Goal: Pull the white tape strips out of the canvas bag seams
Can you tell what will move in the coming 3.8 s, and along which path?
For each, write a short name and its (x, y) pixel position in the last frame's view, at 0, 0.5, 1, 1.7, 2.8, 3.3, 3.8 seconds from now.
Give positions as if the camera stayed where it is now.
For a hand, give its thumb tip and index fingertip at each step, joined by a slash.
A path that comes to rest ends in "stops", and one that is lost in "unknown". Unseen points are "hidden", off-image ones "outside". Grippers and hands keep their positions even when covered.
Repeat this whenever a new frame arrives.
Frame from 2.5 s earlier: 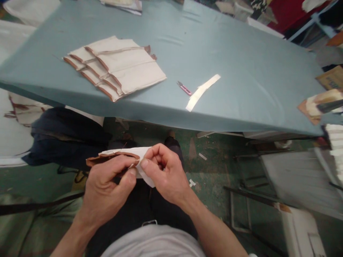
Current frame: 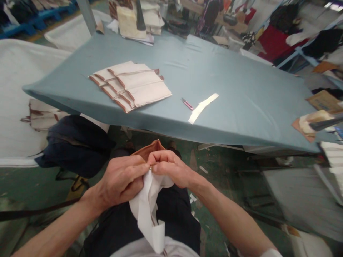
cream canvas bag with brown lining: (148, 183) (144, 187) (141, 187) (141, 191) (140, 198) (106, 193) (133, 190)
left hand: (139, 172)/(153, 176) (139, 171)/(135, 185) (143, 178)/(124, 190) (136, 185)/(134, 194) (133, 199)/(109, 219) unknown
right hand: (149, 172)/(154, 171) (155, 177)/(157, 180) (148, 185)/(154, 188) (140, 176)/(155, 179) (148, 195)/(158, 181) (150, 177)/(165, 169) (154, 175)/(171, 172)

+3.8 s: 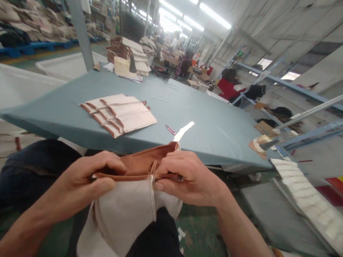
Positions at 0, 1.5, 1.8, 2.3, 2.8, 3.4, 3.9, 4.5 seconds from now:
cream canvas bag with brown lining: (131, 203) (148, 213) (142, 216) (133, 220) (131, 218) (140, 210) (140, 216) (131, 223)
right hand: (149, 188)/(160, 188) (148, 193)/(160, 193) (143, 194)/(154, 195) (144, 194)/(151, 198) (142, 194)/(149, 194) (152, 187)/(155, 190) (148, 188)/(157, 189) (135, 189)/(152, 191)

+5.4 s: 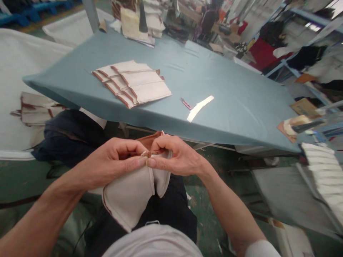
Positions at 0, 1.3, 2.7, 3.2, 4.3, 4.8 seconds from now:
cream canvas bag with brown lining: (137, 182) (153, 171) (154, 178) (154, 177) (157, 178) (152, 178)
left hand: (150, 160)/(144, 168) (156, 143)/(146, 158) (144, 159)/(150, 165) (145, 173)/(155, 152) (162, 161)/(155, 176) (158, 163)/(150, 172)
right hand: (141, 164)/(161, 160) (160, 146)/(164, 145) (148, 169)/(162, 163) (144, 171)/(160, 163) (165, 166)/(174, 173) (166, 161)/(168, 166)

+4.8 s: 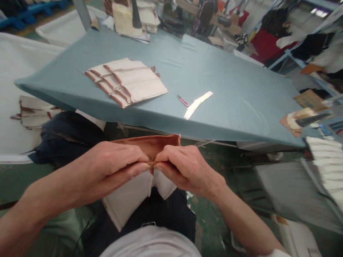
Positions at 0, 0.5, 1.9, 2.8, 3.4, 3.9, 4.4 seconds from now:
cream canvas bag with brown lining: (140, 182) (137, 191) (145, 177) (160, 176) (163, 171) (159, 170) (154, 174)
left hand: (146, 165)/(140, 175) (150, 169)/(134, 184) (109, 141)/(113, 154) (153, 152)/(151, 160) (150, 147)/(145, 158) (145, 145)/(149, 156) (146, 147)/(156, 148)
right hand: (154, 164)/(158, 168) (160, 166)/(162, 175) (163, 154)/(168, 158) (157, 156)/(164, 156) (156, 154)/(165, 152) (161, 147)/(163, 151) (152, 146)/(159, 148)

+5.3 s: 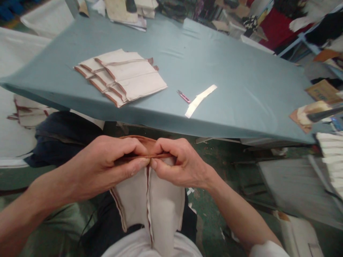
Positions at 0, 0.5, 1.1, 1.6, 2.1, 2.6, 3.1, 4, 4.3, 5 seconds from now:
cream canvas bag with brown lining: (151, 189) (150, 190) (147, 203) (153, 218) (163, 196) (168, 209) (152, 205) (156, 187) stops
left hand: (144, 159)/(144, 167) (143, 159)/(130, 176) (146, 154)/(122, 173) (141, 172)/(114, 195) (128, 160)/(129, 168) (151, 179)/(151, 181) (142, 176)/(146, 183) (150, 165)/(151, 174) (152, 162)/(149, 175) (148, 165)/(146, 177)
right hand: (152, 163)/(157, 165) (156, 163)/(162, 165) (134, 181)/(164, 170) (137, 192)/(164, 182) (180, 172)/(183, 157) (140, 200)/(173, 175) (135, 199)/(163, 175) (161, 164)/(160, 165) (159, 160)/(163, 165) (155, 163)/(160, 166)

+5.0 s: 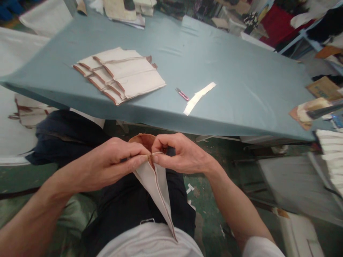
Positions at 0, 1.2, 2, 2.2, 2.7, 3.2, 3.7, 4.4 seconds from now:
cream canvas bag with brown lining: (153, 178) (151, 184) (147, 158) (148, 163) (153, 174) (155, 174) (161, 154) (176, 133)
left hand: (145, 159)/(143, 171) (150, 163)/(139, 174) (151, 156)/(147, 167) (151, 155)/(149, 167) (152, 152)/(148, 166) (158, 151)/(157, 160) (171, 142)/(159, 154) (178, 123)/(172, 134)
right hand: (152, 158)/(157, 161) (145, 151)/(153, 150) (153, 162)/(157, 162) (153, 164)/(156, 162) (149, 161)/(160, 167) (159, 168)/(168, 176) (163, 165)/(171, 171) (182, 116)/(185, 109)

